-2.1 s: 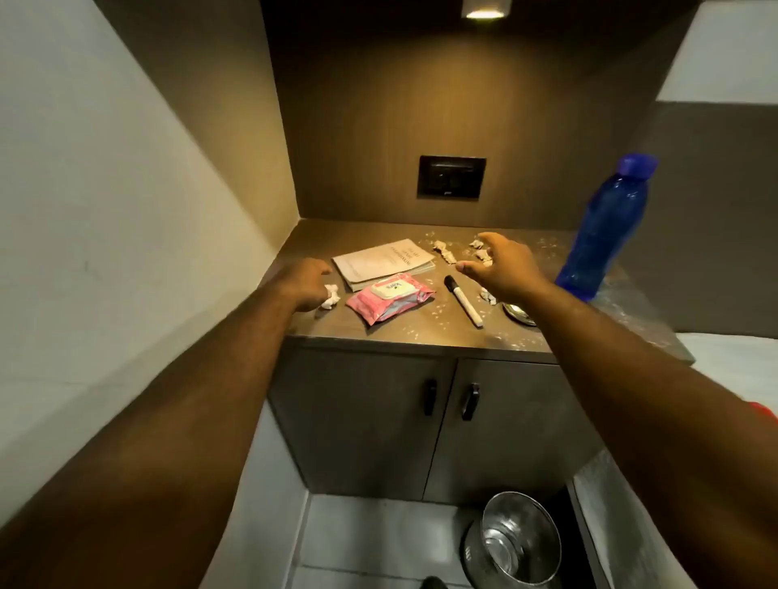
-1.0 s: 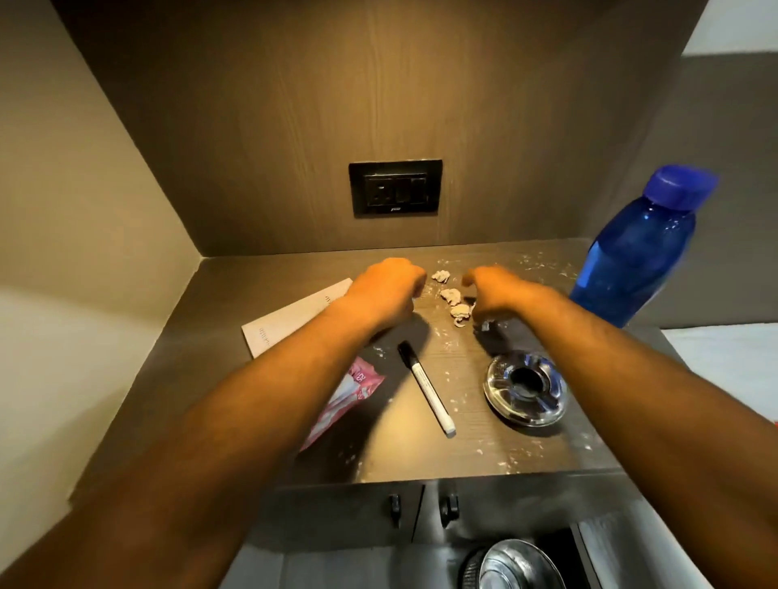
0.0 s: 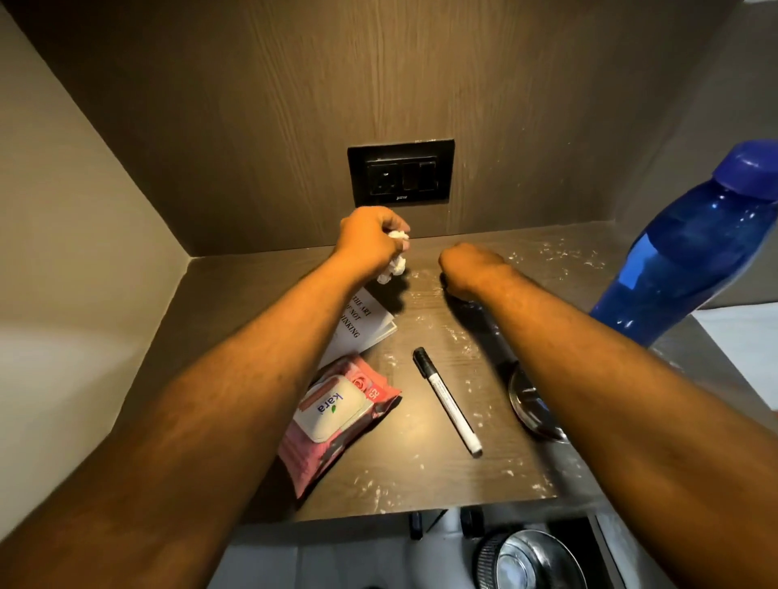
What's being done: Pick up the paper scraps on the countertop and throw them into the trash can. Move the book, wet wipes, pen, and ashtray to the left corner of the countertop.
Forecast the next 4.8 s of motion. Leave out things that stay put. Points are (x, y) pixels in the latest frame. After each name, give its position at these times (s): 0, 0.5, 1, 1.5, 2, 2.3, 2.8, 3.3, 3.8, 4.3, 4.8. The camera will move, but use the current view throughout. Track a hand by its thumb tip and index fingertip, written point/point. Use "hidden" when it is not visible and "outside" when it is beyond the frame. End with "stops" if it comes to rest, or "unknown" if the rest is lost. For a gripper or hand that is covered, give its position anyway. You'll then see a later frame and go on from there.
crumpled white paper scraps: (394, 259) (502, 273) (682, 559) outside outside outside hidden hidden hidden hidden hidden
crumpled white paper scraps: (488, 294) (535, 282) (761, 569) outside outside outside hidden hidden hidden hidden hidden
white paperback book: (357, 325) (357, 325) (357, 325) (357, 325) (357, 325) (357, 325) (357, 325) (357, 325) (357, 325) (278, 316) (183, 312)
left hand: (405, 246)/(407, 232) (515, 252)/(514, 235) (702, 539)/(715, 534) outside (542, 569)/(531, 564) (553, 573)/outside outside (524, 454)/(509, 374) (273, 321)/(270, 289) (261, 357)/(257, 328) (193, 362)/(185, 343)
right hand: (452, 277)/(453, 277) (527, 283)/(528, 283) outside outside outside outside outside (601, 450)/(647, 368) (321, 335)/(358, 329) (298, 335)/(303, 340) (234, 343)/(235, 320)

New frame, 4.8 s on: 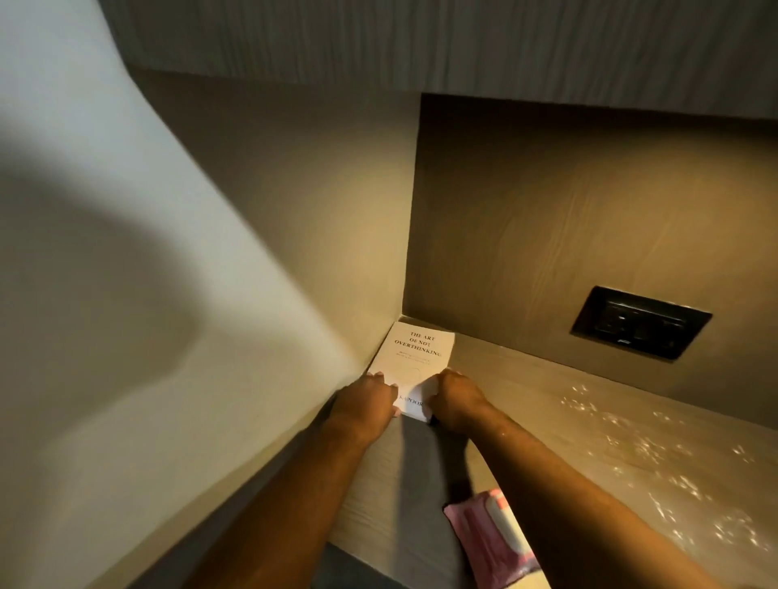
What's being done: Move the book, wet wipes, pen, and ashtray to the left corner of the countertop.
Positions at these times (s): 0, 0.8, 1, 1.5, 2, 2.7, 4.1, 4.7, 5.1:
pink wet wipes pack: (496, 538) (520, 533) (510, 552) (507, 541) (416, 349) (413, 351) (404, 363) stops
white marker pen with black cap: (641, 567) (641, 567) (641, 567) (641, 567) hidden hidden (440, 364) (428, 365) (429, 372)
left hand: (396, 406)/(390, 385) (498, 485)/(490, 475) (510, 503)/(510, 508) (491, 495)/(504, 500) (395, 352)/(402, 330) (407, 369)/(404, 346) (439, 397)/(440, 402) (424, 388)/(413, 387) (532, 422)/(523, 429)
right hand: (432, 405)/(433, 385) (545, 465)/(565, 494) (557, 515)/(587, 515) (522, 523)/(543, 511) (428, 360)/(423, 352) (462, 368)/(461, 359) (440, 371)/(444, 378) (436, 363)/(437, 376) (636, 416)/(640, 442)

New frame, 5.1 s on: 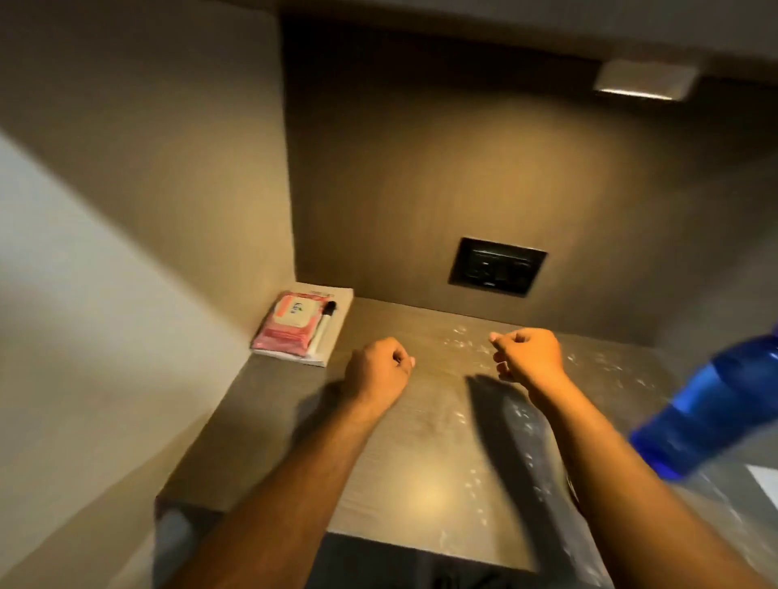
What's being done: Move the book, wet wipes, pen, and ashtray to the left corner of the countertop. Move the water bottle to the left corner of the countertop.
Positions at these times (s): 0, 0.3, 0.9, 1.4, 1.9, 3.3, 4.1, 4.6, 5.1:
round steel ashtray: (603, 474) (603, 474) (537, 397) (325, 298) (296, 306) hidden (295, 303) stops
blue water bottle: (711, 407) (711, 407) (711, 407) (711, 407) hidden (727, 391) (344, 283) (260, 309) (268, 318)
left hand: (411, 358)/(404, 366) (562, 441)/(558, 449) (514, 379)/(520, 384) (298, 309)/(300, 299) (275, 322)/(282, 317) (721, 448)/(703, 391) (367, 343)/(331, 295) (289, 343)/(259, 323) (470, 399)/(426, 363)
right hand: (490, 337)/(493, 357) (631, 450)/(657, 487) (567, 386)/(574, 412) (349, 298)/(346, 304) (316, 307)/(312, 311) (696, 371)/(770, 358) (314, 274)/(354, 229) (220, 311)/(263, 261) (498, 354)/(530, 340)

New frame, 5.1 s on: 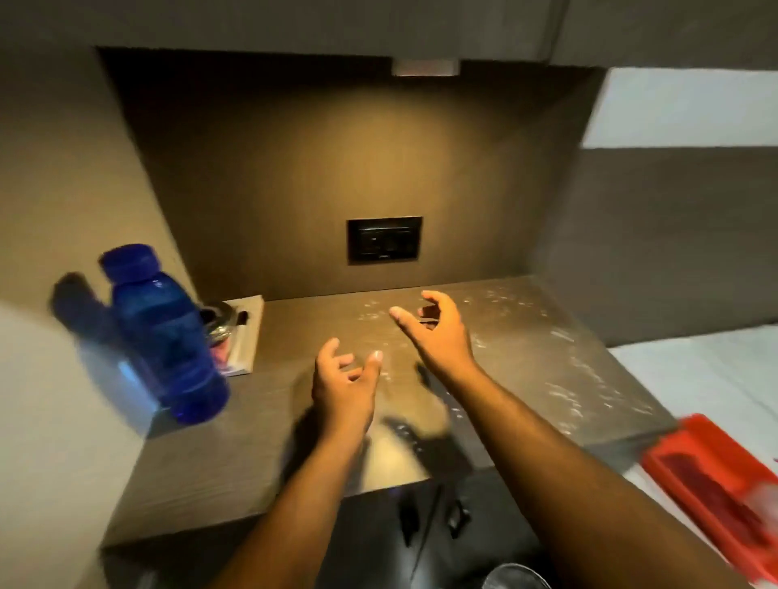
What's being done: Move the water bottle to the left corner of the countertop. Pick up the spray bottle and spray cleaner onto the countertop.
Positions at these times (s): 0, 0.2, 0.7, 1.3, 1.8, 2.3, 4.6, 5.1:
spray bottle with yellow head: (763, 504) (763, 504) (763, 504) outside outside (774, 414) (683, 391) (684, 447)
left hand: (379, 354)/(337, 337) (514, 353)/(485, 330) outside outside outside outside/(774, 400) (745, 399)/(674, 381) outside/(692, 554)
right hand: (391, 309)/(418, 292) (587, 310)/(604, 310) outside outside outside (723, 361)/(704, 357) (613, 340)/(614, 348) (600, 396)/(617, 412)

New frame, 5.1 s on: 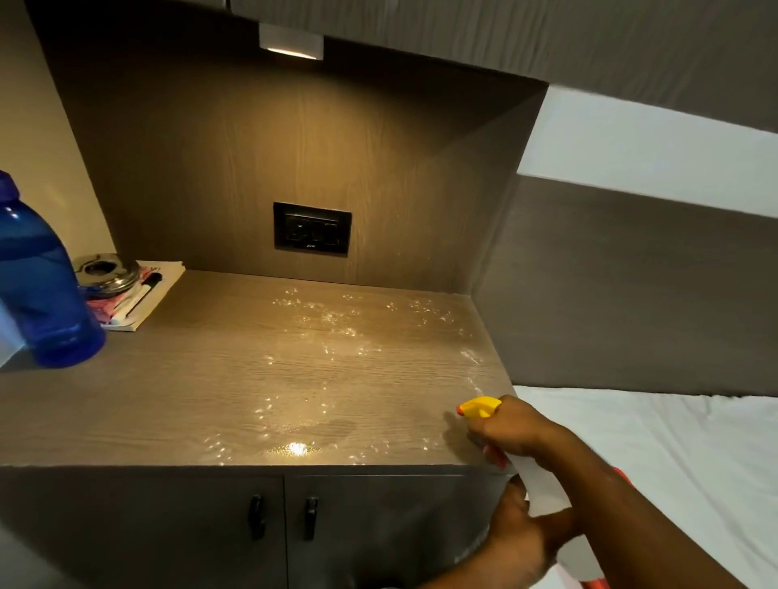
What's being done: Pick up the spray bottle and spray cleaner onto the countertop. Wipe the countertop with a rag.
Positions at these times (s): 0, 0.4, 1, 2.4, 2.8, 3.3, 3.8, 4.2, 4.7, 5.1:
spray bottle with yellow head: (541, 486) (592, 505) (770, 577) (686, 583) stops
red cleaning rag: (611, 575) (611, 575) (611, 575) (607, 542) (682, 471) (457, 445) (271, 384) (272, 388) (237, 422) (393, 398)
right hand: (463, 415)/(477, 436) (546, 416)/(533, 412) outside (614, 544)/(626, 541) (675, 478)/(676, 466) (472, 385)/(467, 385) (297, 344)/(302, 328) (234, 371)/(267, 342) (201, 426)/(217, 389) (379, 387)/(411, 372)

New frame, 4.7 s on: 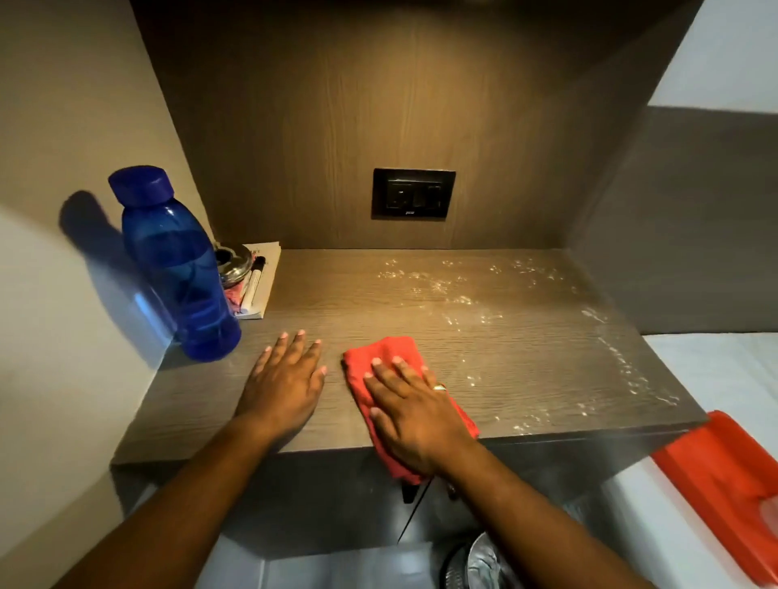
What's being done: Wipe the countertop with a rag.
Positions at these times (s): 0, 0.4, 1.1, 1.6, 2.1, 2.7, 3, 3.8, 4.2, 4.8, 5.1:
red cleaning rag: (401, 401) (543, 365) (603, 353) (393, 303) (482, 279) (445, 317) (473, 305) (566, 279) (517, 306) (640, 379) (500, 380)
left hand: (324, 364)/(318, 334) (321, 363)/(318, 333) (336, 351)/(326, 321) (339, 344)/(331, 313) (337, 342)/(331, 309) (338, 339)/(331, 309) (339, 341)/(331, 310) (472, 328)/(429, 301) (472, 327)/(427, 300) (474, 327)/(429, 300) (451, 330)/(425, 305)
right hand: (371, 408)/(367, 369) (520, 354)/(545, 336) (580, 344)/(602, 331) (374, 306)/(376, 278) (459, 271)/(486, 270) (436, 322)/(435, 291) (440, 294)/(472, 287) (552, 277)/(564, 263) (502, 304)/(512, 281) (622, 377)/(630, 350) (507, 388)/(501, 349)

